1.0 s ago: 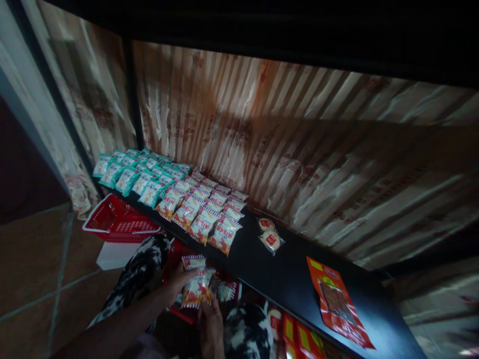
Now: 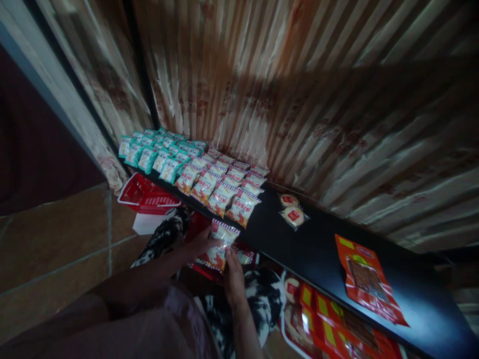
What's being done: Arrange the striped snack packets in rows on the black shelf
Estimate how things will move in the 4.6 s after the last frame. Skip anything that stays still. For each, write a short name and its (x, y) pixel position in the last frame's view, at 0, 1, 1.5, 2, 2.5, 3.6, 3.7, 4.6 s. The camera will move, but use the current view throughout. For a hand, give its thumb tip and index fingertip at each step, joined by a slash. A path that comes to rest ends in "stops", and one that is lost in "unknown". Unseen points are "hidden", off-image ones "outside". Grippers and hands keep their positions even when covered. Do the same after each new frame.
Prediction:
striped snack packet: (219, 245) (228, 249) (236, 253) (236, 257) (240, 253) (247, 256) (249, 256) (250, 262)
left hand: (223, 242)/(223, 232) (229, 236)/(227, 239) (237, 241)/(235, 244) (237, 241)/(234, 246) (239, 246)/(238, 246) (243, 245)/(242, 246) (245, 245)/(246, 246) (250, 250)/(249, 248)
right hand: (229, 251)/(227, 245) (234, 252)/(233, 247) (242, 253)/(238, 253) (241, 260)/(241, 254) (244, 257)/(246, 251) (252, 262)/(250, 253) unknown

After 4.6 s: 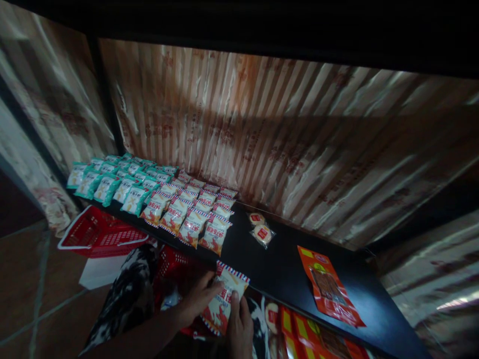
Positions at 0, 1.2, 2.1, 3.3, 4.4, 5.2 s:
striped snack packet: (225, 297) (242, 267) (249, 247) (247, 222) (252, 218) (250, 210)
left hand: (224, 282)/(223, 279) (240, 251)/(237, 253) (241, 252)/(239, 245) (244, 237)/(240, 224) (249, 234)/(244, 223) (247, 225)/(243, 217)
right hand: (234, 297)/(228, 294) (247, 271)/(249, 268) (251, 253)/(256, 251) (250, 226)/(251, 222) (254, 222)/(255, 218) (252, 214)/(253, 213)

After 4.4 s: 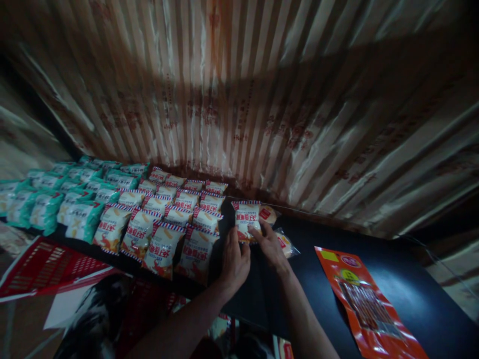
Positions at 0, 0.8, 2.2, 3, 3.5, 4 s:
striped snack packet: (246, 219) (244, 208) (236, 201) stops
left hand: (244, 244)/(237, 226) (240, 231)/(235, 218) (231, 221)/(231, 213) (232, 225)/(233, 219) (234, 249)/(239, 240) (227, 295)/(237, 278)
right hand: (250, 225)/(251, 218) (246, 213)/(248, 209) (241, 202)/(245, 199) (239, 206)/(243, 200) (245, 229)/(242, 223) (240, 268)/(238, 256)

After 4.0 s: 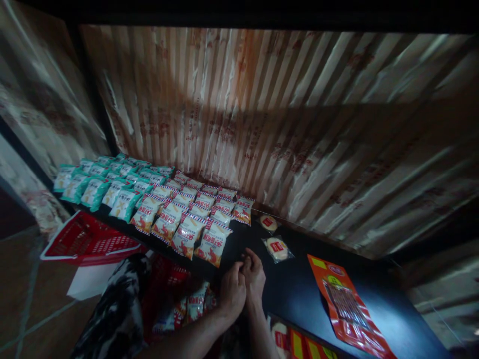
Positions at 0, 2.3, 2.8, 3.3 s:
left hand: (238, 275)/(245, 265) (194, 298)/(196, 290) unknown
right hand: (248, 258)/(245, 251) (193, 303)/(191, 302) (198, 300)/(195, 297) (197, 297)/(194, 293)

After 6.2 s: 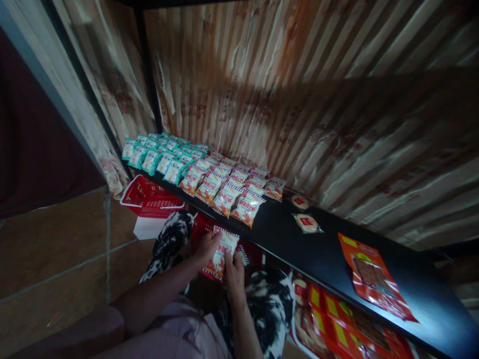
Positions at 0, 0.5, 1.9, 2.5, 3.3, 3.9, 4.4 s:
striped snack packet: (221, 253) (228, 246) (239, 245) (250, 248) (255, 244) (231, 244) (233, 245)
left hand: (223, 233)/(224, 237) (227, 230)/(228, 236) (227, 255)/(225, 251) (232, 255)/(231, 250) (241, 259)/(243, 247) (237, 250)/(234, 243) (231, 235)/(237, 241)
right hand: (229, 250)/(225, 250) (227, 254)/(228, 248) (239, 254)/(242, 250) (251, 256)/(249, 253) (249, 259)/(258, 252) (226, 267)/(235, 250) (227, 280)/(227, 259)

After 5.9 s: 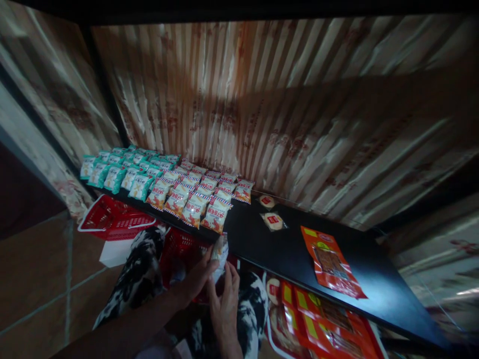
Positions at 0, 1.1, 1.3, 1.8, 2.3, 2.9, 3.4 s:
striped snack packet: (219, 256) (249, 238) (247, 233) (246, 232) (247, 223) (249, 206) (247, 200)
left hand: (219, 262)/(222, 247) (233, 261)/(236, 239) (233, 258)/(234, 236) (236, 258)/(236, 235) (240, 251)/(241, 230) (245, 234)/(243, 216) (244, 224)/(242, 209)
right hand: (213, 278)/(223, 264) (250, 248)/(251, 246) (249, 241)/(251, 239) (248, 240)/(249, 240) (250, 229)/(251, 229) (252, 214)/(252, 215) (252, 207)/(252, 206)

